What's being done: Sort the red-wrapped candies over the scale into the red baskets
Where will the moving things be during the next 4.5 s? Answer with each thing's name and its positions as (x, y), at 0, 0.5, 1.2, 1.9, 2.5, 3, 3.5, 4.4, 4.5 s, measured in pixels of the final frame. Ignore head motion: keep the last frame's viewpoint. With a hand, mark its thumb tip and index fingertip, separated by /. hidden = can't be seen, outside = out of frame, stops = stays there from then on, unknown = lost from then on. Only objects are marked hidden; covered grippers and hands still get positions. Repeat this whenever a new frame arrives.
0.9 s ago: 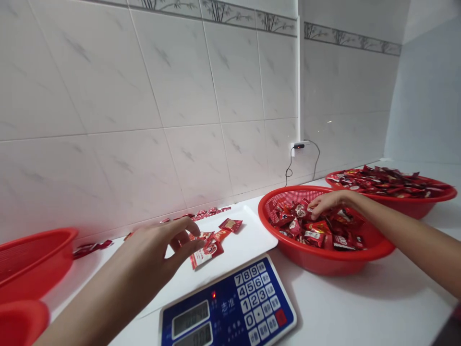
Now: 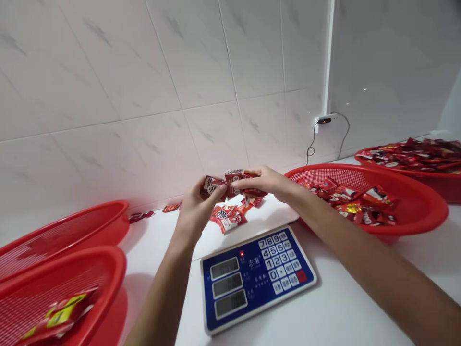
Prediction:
maroon packet with cream label: (212, 186) (209, 188) (192, 181) (203, 188) (199, 181) (201, 182) (210, 185) (206, 182) (206, 182)
small dark red candy: (228, 190) (230, 187) (218, 176) (223, 187) (233, 220) stops
small red and white candy: (233, 178) (250, 178) (234, 207) stops
bunch of red and gold candy packets: (251, 180) (268, 181) (268, 173) (268, 174) (269, 174) (268, 174) (257, 186) (265, 172) (265, 172)
left hand: (231, 185)/(226, 186) (221, 189)/(221, 189) (211, 180)/(206, 176) (216, 190)/(215, 188) (217, 182)/(214, 179) (217, 183)/(215, 180) (220, 185)/(222, 186) stops
right hand: (231, 191)/(235, 191) (248, 185)/(246, 179) (246, 178)/(257, 174) (247, 178)/(256, 176) (249, 181)/(257, 177) (248, 182)/(255, 177) (239, 192)/(258, 191) (239, 169)/(250, 168) (240, 169)/(251, 168)

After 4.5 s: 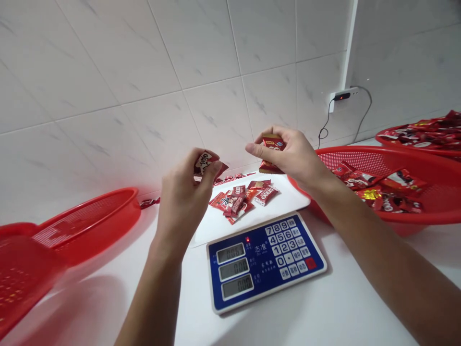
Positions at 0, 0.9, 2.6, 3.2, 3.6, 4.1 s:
maroon packet with cream label: (205, 162) (245, 156) hidden hidden hidden hidden
bunch of red and gold candy packets: (272, 150) (264, 164) hidden hidden hidden hidden
left hand: (219, 163)/(221, 164) (251, 160)/(255, 140) (227, 165)/(222, 163) (202, 154)/(205, 161) (190, 154)/(193, 162) (185, 155)/(189, 153)
right hand: (242, 147)/(255, 146) (238, 134)/(245, 157) (324, 163)/(325, 159) (303, 184)/(303, 184) (303, 177)/(302, 179) (268, 160)/(265, 161)

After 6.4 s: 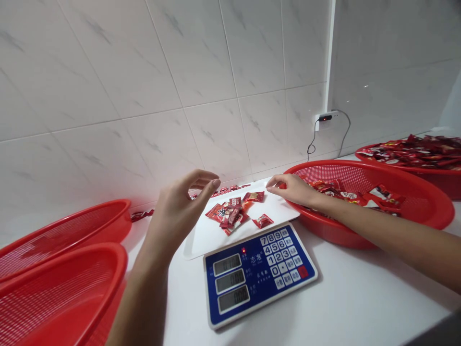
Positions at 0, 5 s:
small bright red candy: (263, 221) (278, 161)
right hand: (268, 189)/(267, 191) (273, 164)/(274, 168)

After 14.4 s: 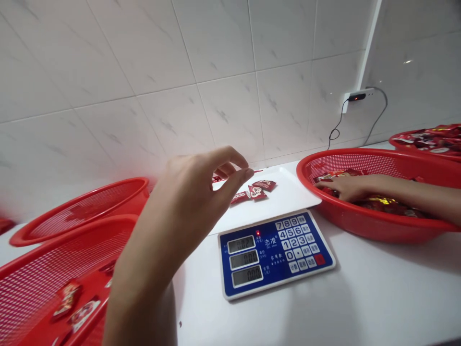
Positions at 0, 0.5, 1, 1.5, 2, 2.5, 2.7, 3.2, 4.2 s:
large red candy packet: hidden hidden (269, 160) (254, 182) (258, 199) stops
dark red candy packet: hidden hidden (278, 165) (268, 157) (270, 155) (271, 157) (268, 161) (235, 207) (235, 207)
left hand: (249, 171)/(249, 176) (251, 173)/(250, 178) (243, 169)/(241, 174) (239, 170)/(241, 175) (240, 170)/(240, 176) (242, 171)/(242, 177) (245, 172)/(243, 176) (245, 174)/(244, 177) (254, 182)/(259, 190)

